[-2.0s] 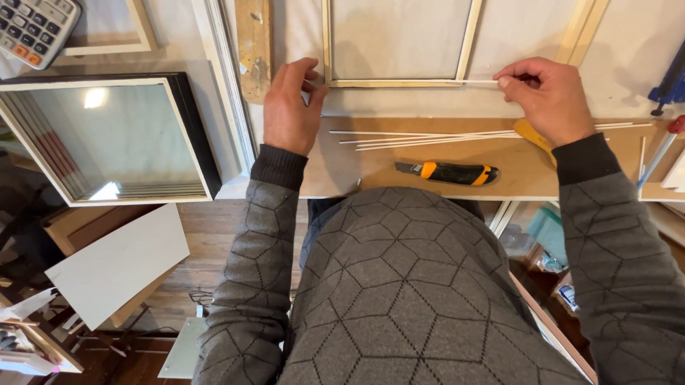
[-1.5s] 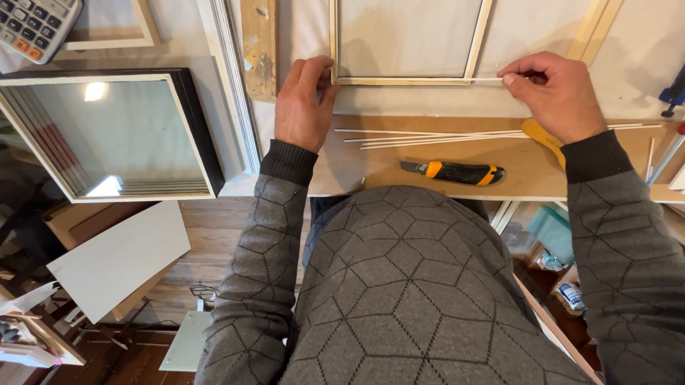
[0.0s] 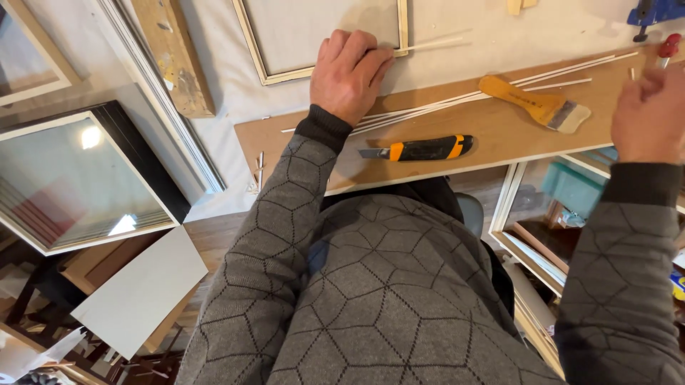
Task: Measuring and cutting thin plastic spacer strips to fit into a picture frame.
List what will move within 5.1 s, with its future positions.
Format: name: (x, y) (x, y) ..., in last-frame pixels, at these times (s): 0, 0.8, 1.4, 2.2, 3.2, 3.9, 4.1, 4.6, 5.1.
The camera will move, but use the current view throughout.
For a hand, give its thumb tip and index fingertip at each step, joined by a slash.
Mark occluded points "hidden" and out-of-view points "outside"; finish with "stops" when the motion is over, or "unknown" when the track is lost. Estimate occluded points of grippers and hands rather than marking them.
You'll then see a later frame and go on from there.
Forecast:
blue pen with red Spider-Man topper: (663, 66) (525, 97) (467, 75) (465, 76) (464, 79) (493, 71) (503, 12) outside outside
right hand: (629, 91)/(641, 79) (484, 76)/(481, 73) (420, 57)/(433, 54) (418, 58)/(431, 57) (418, 58)/(433, 56) (443, 50)/(452, 47) (450, 28)/(445, 30) (428, 27)/(428, 30) (428, 23)/(427, 31)

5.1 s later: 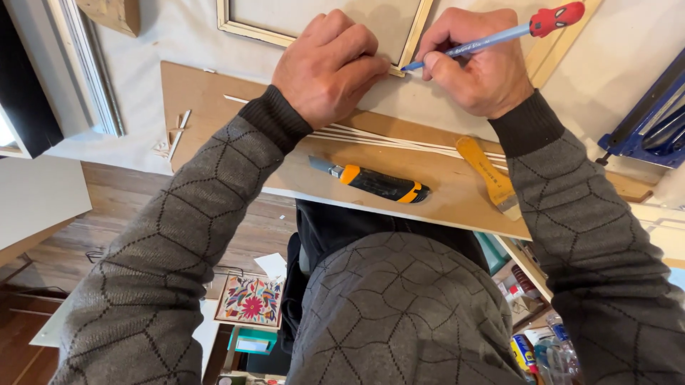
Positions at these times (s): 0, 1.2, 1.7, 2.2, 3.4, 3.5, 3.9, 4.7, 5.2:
thin white spacer strip: (348, 56) (344, 55) (343, 56) (347, 57) (200, 181) (195, 205) (297, 212) (313, 189) (307, 192)
black and orange utility knife: (371, 181) (371, 181) (371, 181) (371, 181) (349, 201) (348, 197) (445, 230) (365, 226) (357, 226)
left hand: (370, 75)/(378, 65) (368, 75)/(375, 66) (367, 75)/(375, 67) (366, 72)/(374, 66) (208, 175)/(193, 182) (208, 195)/(197, 199) (298, 214)/(312, 209) (317, 204)/(335, 200) (312, 205)/(332, 200)
right hand: (437, 53)/(433, 61) (436, 51)/(430, 60) (433, 52)/(430, 62) outside/(491, 28) (354, 215)/(367, 185) (343, 218)/(353, 186) (433, 234)/(443, 221) (355, 239)/(373, 222) (350, 237)/(366, 221)

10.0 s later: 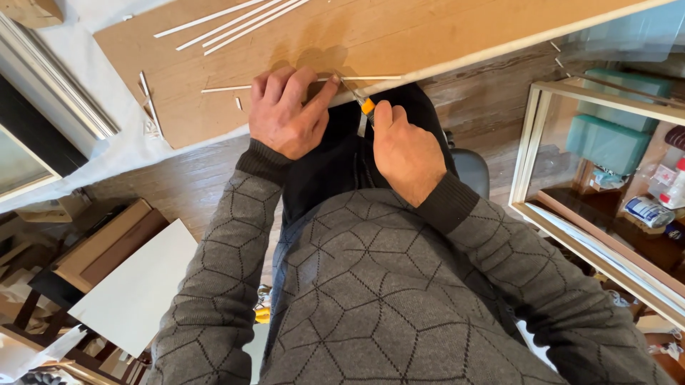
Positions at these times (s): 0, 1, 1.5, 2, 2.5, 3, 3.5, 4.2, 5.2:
thin white spacer strip: (302, 83) (297, 85) (291, 86) (267, 82) (266, 88) (255, 88) (246, 78) (173, 1) outside
black and orange utility knife: (371, 111) (369, 113) (377, 123) outside (418, 8) stops
short white strip offcut: hidden hidden hidden (367, 75) (385, 83) outside outside stops
left hand: (320, 105)/(335, 79) (333, 105)/(329, 79) (331, 104)/(324, 78) (314, 103)/(329, 75) (295, 95)/(305, 63) (213, 103)/(206, 84) (103, 66)/(87, 46) (119, 37)/(115, 34) outside
right hand: (383, 135)/(388, 119) (380, 135)/(386, 123) (373, 136)/(388, 126) (441, 40)/outside (398, 88)/(411, 79) outside (302, 83)/(309, 75) outside outside

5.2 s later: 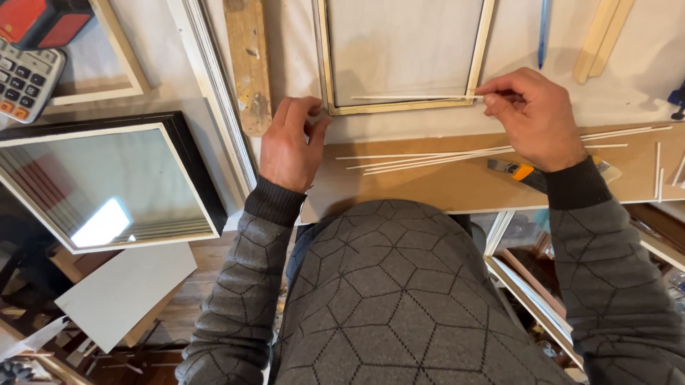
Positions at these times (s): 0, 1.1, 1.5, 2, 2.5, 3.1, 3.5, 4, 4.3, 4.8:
thin white spacer strip: (417, 97) (405, 100) (411, 98) (409, 99) (408, 99) (409, 99) (408, 100) (407, 100) (399, 102) (399, 102)
left hand: (326, 120)/(318, 106) (346, 110)/(342, 110) (348, 111)/(343, 109) (349, 110)/(341, 109) (351, 110)/(345, 108) (372, 111)/(371, 106) (375, 109)/(370, 105) (367, 111)/(365, 111) (357, 104)/(350, 100) (315, 70)/(304, 75)
right hand: (488, 97)/(482, 92) (475, 98)/(473, 88) (482, 102)/(481, 92) (476, 100)/(476, 98) (486, 86)/(496, 83) (470, 91)/(483, 96) (468, 94)/(480, 99) (474, 86)/(493, 95) (491, 74)/(504, 78) (484, 66)/(500, 65)

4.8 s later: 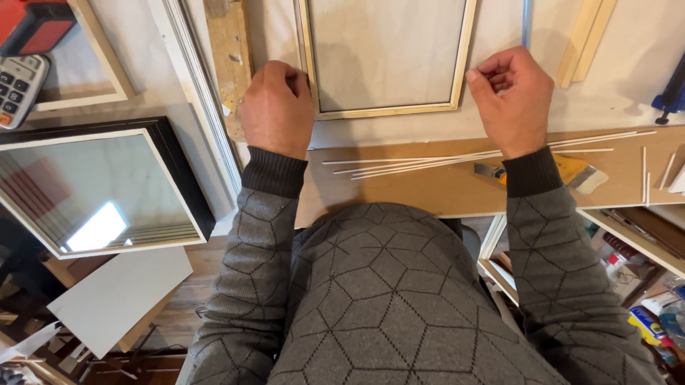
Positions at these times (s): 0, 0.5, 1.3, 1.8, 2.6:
thin white spacer strip: (301, 34) (300, 33) (290, 35) (366, 57) (346, 30)
left hand: (303, 72)/(292, 77) (294, 75)/(284, 84) (305, 79)/(289, 87) (351, 123)/(350, 124) (299, 96)/(294, 91)
right hand: (472, 71)/(487, 70) (474, 70)/(487, 73) (432, 76)/(445, 73) (382, 70)/(373, 57) outside

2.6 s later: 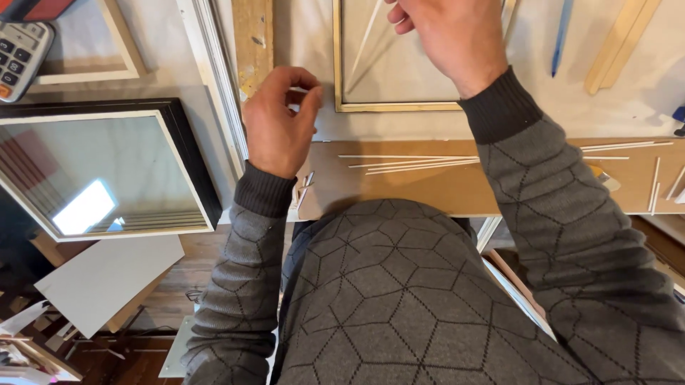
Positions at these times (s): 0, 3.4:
thin white spacer strip: (370, 24) (343, 42)
left hand: (316, 90)/(311, 84) outside
right hand: outside (457, 116)/(464, 112)

